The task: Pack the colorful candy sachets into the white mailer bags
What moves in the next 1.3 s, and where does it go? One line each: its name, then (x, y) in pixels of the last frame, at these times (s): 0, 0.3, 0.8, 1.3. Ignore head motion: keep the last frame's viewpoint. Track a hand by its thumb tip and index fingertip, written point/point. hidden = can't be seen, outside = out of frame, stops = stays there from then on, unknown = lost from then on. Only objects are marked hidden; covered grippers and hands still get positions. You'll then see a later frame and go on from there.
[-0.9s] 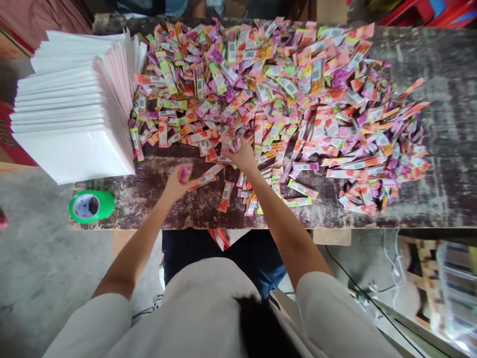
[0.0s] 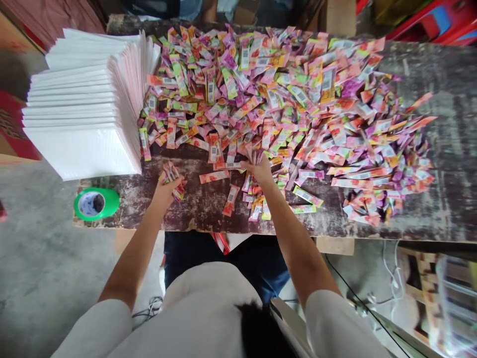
large bunch of colorful candy sachets: (255, 158) (230, 123) (227, 124) (198, 116)
small bunch of purple and orange sachets: (173, 179) (177, 137) (178, 160) hidden
left hand: (184, 177)/(178, 174) (185, 147)/(181, 142) (184, 160)/(181, 159) unknown
right hand: (240, 160)/(246, 156) (220, 126)/(225, 124) (223, 134)/(221, 130) (189, 125)/(195, 119)

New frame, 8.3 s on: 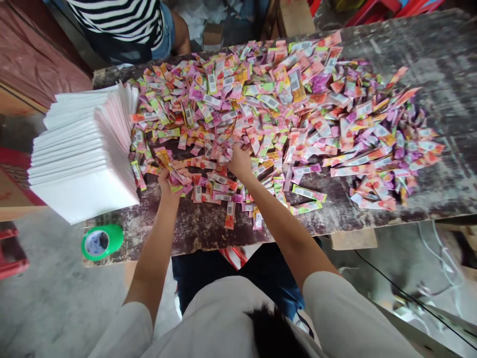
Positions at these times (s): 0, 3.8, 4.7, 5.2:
white padded mailer bag: (86, 193) (85, 204) (183, 216) (171, 228)
large bunch of colorful candy sachets: (230, 151) (242, 222) (228, 216) (222, 213)
left hand: (176, 162)/(178, 161) (141, 202)/(133, 198) (198, 230)/(200, 226) (194, 237)/(198, 233)
right hand: (232, 160)/(230, 150) (229, 236)/(230, 228) unknown

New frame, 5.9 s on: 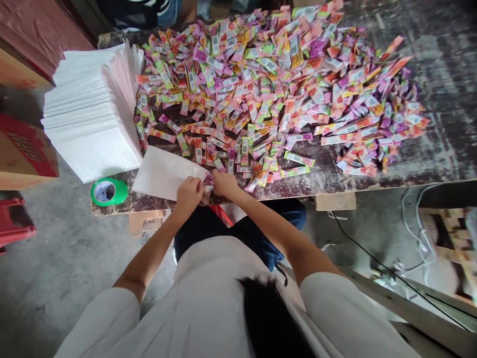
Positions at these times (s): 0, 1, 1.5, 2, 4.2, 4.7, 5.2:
white padded mailer bag: (168, 175) (198, 156) (215, 146) (201, 158) (199, 172) (204, 169) (214, 167)
large bunch of colorful candy sachets: (209, 183) (218, 187) (224, 190) (205, 194) hidden hidden hidden
left hand: (198, 184)/(200, 183) (207, 189)/(196, 173) (211, 192)/(210, 199) (202, 181)/(209, 183) (213, 200)/(212, 198) (208, 184)/(209, 182) (226, 188)/(222, 169)

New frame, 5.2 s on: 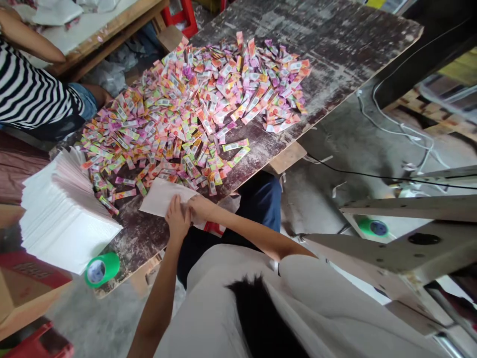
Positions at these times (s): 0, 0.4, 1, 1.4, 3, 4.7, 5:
white padded mailer bag: (168, 200) (167, 196) (154, 201) (156, 197) (172, 199) (157, 195) outside
left hand: (189, 209)/(178, 196) (183, 204)/(177, 197) (176, 205)/(179, 205) (169, 210)/(170, 208) (183, 234)/(190, 223) (157, 231)/(167, 226) (152, 221)/(162, 219)
right hand: (197, 203)/(192, 204) (250, 155)/(248, 155) (174, 210)/(171, 212) (180, 219)/(169, 221) (238, 203)/(232, 197) (156, 183)/(162, 182) outside/(32, 7)

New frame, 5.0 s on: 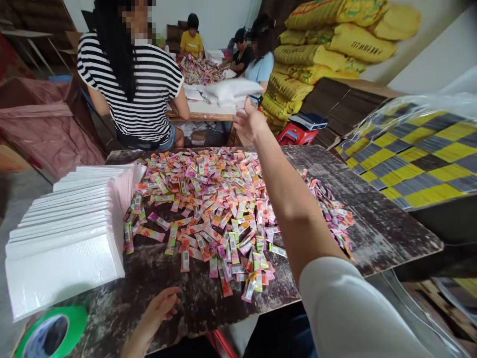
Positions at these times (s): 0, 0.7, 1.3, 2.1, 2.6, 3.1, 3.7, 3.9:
handful of pink and green sachets: hidden hidden (184, 221) (195, 216) (184, 230) (188, 236) (172, 224) (187, 257)
handful of pink and orange sachets: hidden hidden (196, 228) (214, 215) (211, 203) (229, 194) (237, 197) (227, 211)
left hand: (176, 295)/(179, 293) (176, 236)/(170, 236) (183, 228)/(183, 221) (197, 222)/(195, 221) (182, 238)/(184, 227) (180, 243)/(187, 233) (179, 232)/(177, 227) (192, 262)/(185, 254)
right hand: (250, 105)/(232, 111) (217, 233)/(216, 231) (196, 233)/(196, 226) (218, 219)/(214, 214) (217, 207)/(211, 201) (221, 202)/(222, 197) (227, 206)/(227, 203) (230, 220)/(226, 214)

